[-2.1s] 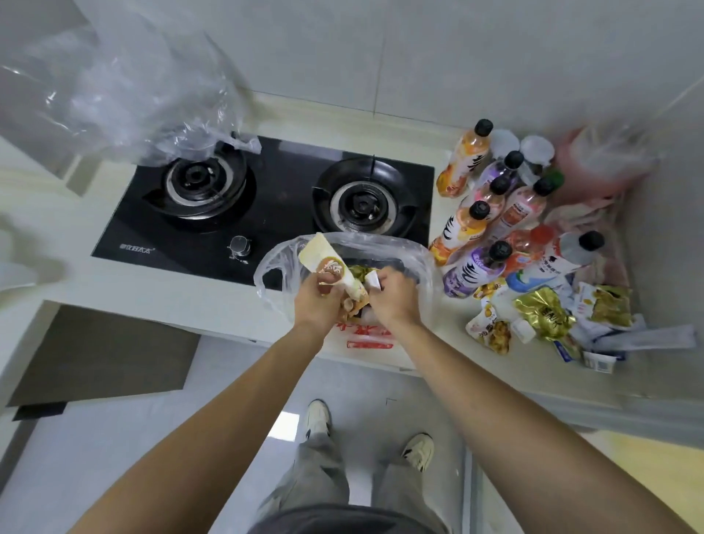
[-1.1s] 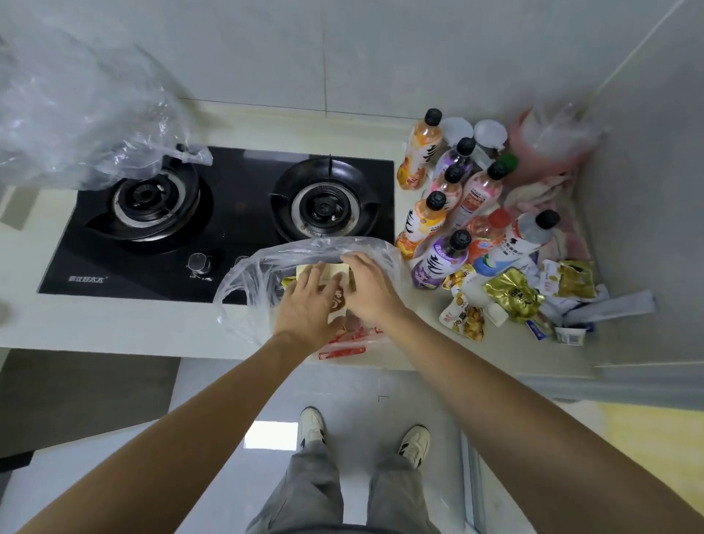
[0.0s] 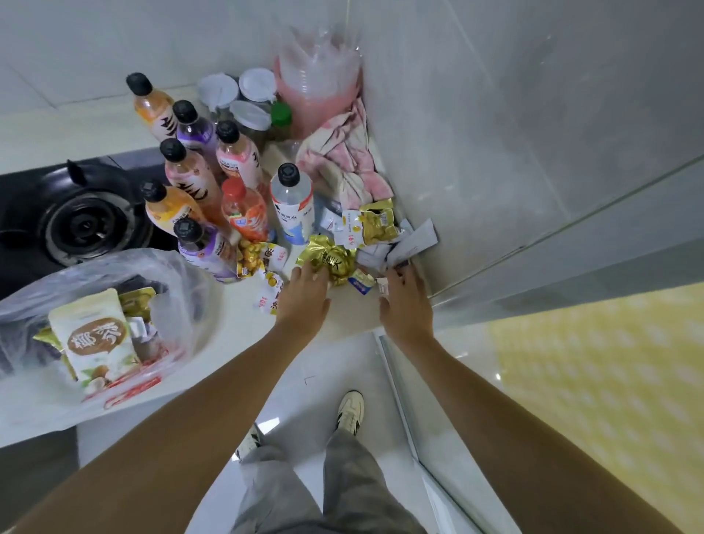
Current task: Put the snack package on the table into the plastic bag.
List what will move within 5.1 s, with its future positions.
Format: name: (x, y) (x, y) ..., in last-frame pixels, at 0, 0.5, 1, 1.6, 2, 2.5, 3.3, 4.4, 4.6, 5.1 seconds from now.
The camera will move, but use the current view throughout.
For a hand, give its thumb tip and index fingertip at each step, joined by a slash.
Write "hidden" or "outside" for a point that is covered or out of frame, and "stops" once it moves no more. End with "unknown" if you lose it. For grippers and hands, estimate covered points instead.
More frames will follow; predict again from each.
small white packet with barcode: (384, 286) (359, 289) (187, 328) (148, 300) (150, 304) (156, 301) stops
small white square packet: hidden (323, 298) (140, 352) (139, 334) (138, 322) (69, 379) stops
white and orange snack packet: (269, 293) (269, 293) (269, 293) (269, 293) (269, 293) (269, 293) (302, 310) (107, 328) (110, 331) (49, 352)
small blue-edged snack packet: (361, 282) (361, 282) (361, 282) (361, 282) (361, 282) (361, 282) (348, 297) (109, 313) (104, 313) (121, 323)
left hand: (325, 301)/(321, 279) (320, 309)/(318, 290) (127, 369)/(117, 349) (44, 351)/(52, 324) (97, 347)/(100, 325) (258, 338)/(267, 305) (300, 341)/(298, 310) (74, 346)/(67, 315) (63, 349)/(67, 318) (165, 341)/(175, 315)
right hand: (385, 303)/(386, 272) (356, 298)/(357, 280) (182, 351)/(178, 332) (134, 323)/(128, 296) (138, 320)/(138, 303) (304, 312)/(309, 288) (351, 309)/(352, 295) (105, 321)/(103, 306) (110, 317)/(107, 298) (218, 318)/(217, 302)

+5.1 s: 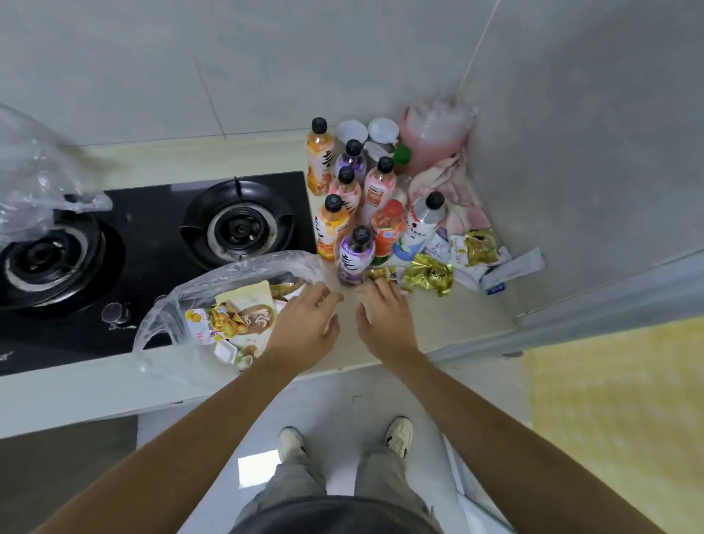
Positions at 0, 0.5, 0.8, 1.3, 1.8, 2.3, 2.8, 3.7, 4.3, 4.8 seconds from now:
small blue-edged snack packet: (282, 307) (294, 319) stops
white and yellow snack packet: (385, 274) (401, 282) (400, 298) (370, 308) (298, 301) (228, 294) (215, 305) stops
gold foil snack packet: (428, 274) (418, 269) (417, 291) (398, 308) (258, 293) (262, 286) (276, 287) stops
gold and white snack packet: (475, 248) (475, 248) (475, 248) (475, 248) (475, 248) (475, 248) (475, 248) (482, 246) (462, 261) (423, 294)
long white snack sachet: (514, 269) (514, 269) (514, 269) (514, 269) (514, 269) (514, 269) (514, 269) (493, 276) (480, 280) (459, 293)
left hand: (330, 321)/(337, 302) (399, 305)/(403, 273) (380, 321)/(391, 302) (359, 332)/(363, 321) (237, 320)/(237, 316) (235, 321)/(229, 302) (299, 327)/(293, 315) (477, 267)/(482, 236) (470, 282)/(453, 258) (431, 319)/(412, 294)
right hand: (366, 308)/(363, 296) (427, 299)/(421, 270) (438, 316)/(429, 287) (405, 326)/(400, 305) (260, 314)/(257, 290) (257, 308)/(269, 282) (327, 310)/(330, 293) (492, 282)/(500, 274) (509, 287)/(508, 281) (475, 311)/(474, 293)

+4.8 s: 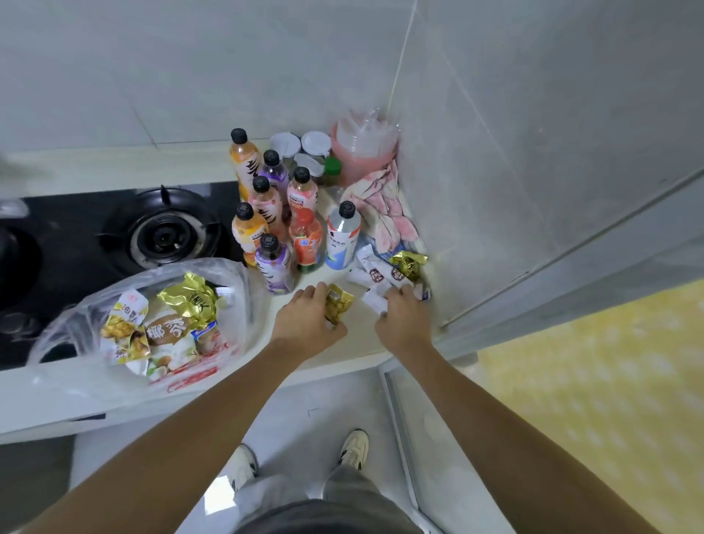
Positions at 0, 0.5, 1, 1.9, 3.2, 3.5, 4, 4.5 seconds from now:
gold and white snack packet: (337, 302) (193, 331) (141, 305) (133, 317) stops
long white snack sachet: (375, 301) (226, 323) (158, 292) (183, 317) stops
white sachet with red logo: (368, 281) (368, 281) (368, 281) (368, 281) (360, 298) (317, 328) (170, 332) (158, 325)
white sachet with red logo: (387, 270) (387, 270) (387, 270) (387, 270) (383, 298) (345, 316) (202, 319) (177, 304)
left hand: (340, 326)/(323, 302) (206, 348)/(175, 330) (139, 330)/(125, 304) (306, 316)/(305, 298) (360, 312)/(360, 307) (317, 352)/(315, 346) (178, 362)/(173, 355) (140, 337)/(126, 338)
right hand: (387, 318)/(388, 300) (235, 339)/(231, 319) (169, 306)/(169, 289) (347, 314)/(348, 297) (375, 306)/(385, 306) (342, 336)/(348, 328) (204, 340)/(207, 322) (188, 315)/(193, 290)

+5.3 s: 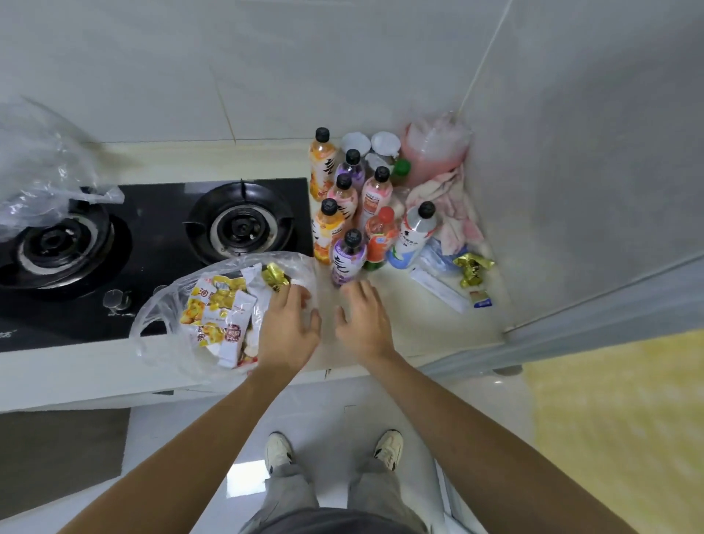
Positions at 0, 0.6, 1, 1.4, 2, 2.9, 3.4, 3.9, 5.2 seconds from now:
white sachet with red logo: (277, 311) (291, 325) stops
long white snack sachet: (440, 290) (440, 290) (451, 293) (415, 311) (395, 311) (390, 315) (383, 316) (281, 312) hidden
gold foil snack packet: (473, 268) (473, 268) (473, 268) (473, 268) (463, 264) (457, 306) (437, 317) (318, 305) (269, 287)
left hand: (311, 315)/(308, 303) (432, 312)/(434, 288) (443, 303)/(451, 280) (405, 322)/(409, 304) (394, 325)/(382, 309) (385, 329)/(375, 312) (376, 332)/(369, 323) (282, 333)/(267, 324) (284, 320)/(258, 264)
right hand: (341, 312)/(344, 298) (463, 323)/(469, 301) (470, 320)/(474, 292) (466, 337)/(456, 318) (465, 288)/(472, 258) (457, 321)/(460, 303) (440, 334)/(441, 315) (318, 321)/(319, 299) (277, 287)/(267, 263)

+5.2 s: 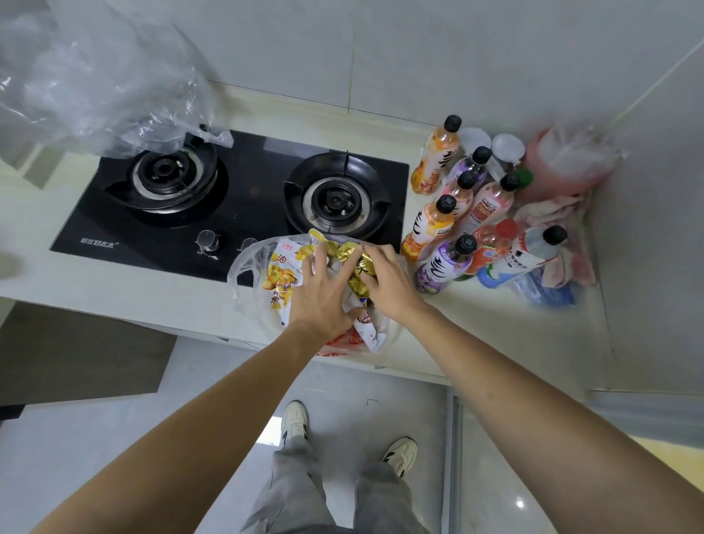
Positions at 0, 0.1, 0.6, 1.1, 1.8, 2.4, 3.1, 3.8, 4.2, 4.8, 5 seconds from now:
translucent plastic bag with red print: (319, 297) (319, 297) (319, 297) (329, 296) (328, 293) (329, 295) (329, 298) (330, 302) (335, 291) (335, 268) (334, 258)
left hand: (365, 308)/(356, 245) (366, 308)/(361, 244) (367, 306)/(365, 252) (367, 305)/(365, 253) (365, 302)/(363, 257) (363, 304)/(364, 257) (355, 307)/(360, 260) (264, 260)/(260, 283) (264, 196)/(266, 226) (243, 103)/(243, 135) (218, 86)/(221, 118)
right hand: (366, 273)/(362, 245) (370, 275)/(363, 244) (392, 306)/(396, 284) (412, 310)/(408, 303) (416, 297)/(402, 284) (417, 320)/(416, 308) (381, 292)/(378, 287) (379, 266)/(374, 277) (412, 201)/(397, 223) (447, 102)/(423, 132) (458, 93)/(434, 122)

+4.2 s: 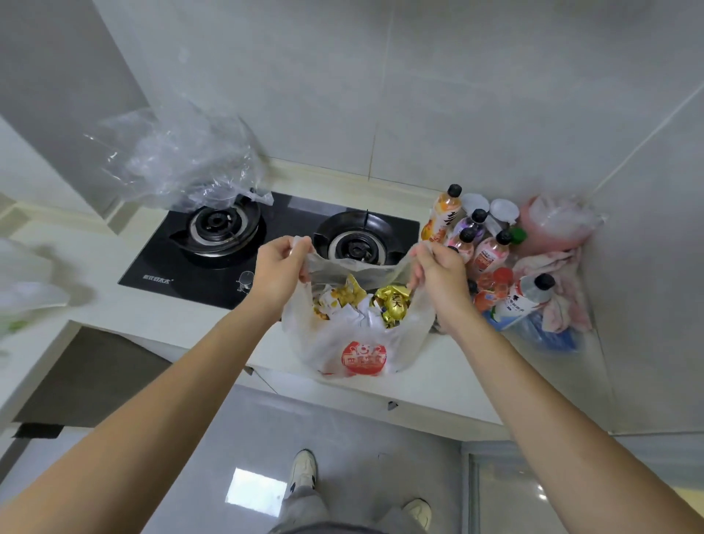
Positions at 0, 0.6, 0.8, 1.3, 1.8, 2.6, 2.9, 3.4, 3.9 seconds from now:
translucent plastic bag with red print: (357, 319) (362, 299) (362, 290) (357, 293) (349, 283) (372, 140) (391, 133) (396, 124) (383, 140)
left hand: (308, 241)/(307, 264) (306, 179)/(303, 199) (291, 169)/(290, 188) (313, 178)/(316, 191) (348, 153)/(353, 165) outside outside/(391, 7) outside/(405, 4) (392, 46)/(394, 41)
right hand: (421, 248)/(409, 265) (443, 180)/(427, 199) (450, 175)/(435, 193) (416, 184)/(404, 190) (389, 167)/(377, 174) (436, 8)/(421, 5) (435, 14)/(426, 12) (440, 9)/(430, 10) (431, 68)/(428, 70)

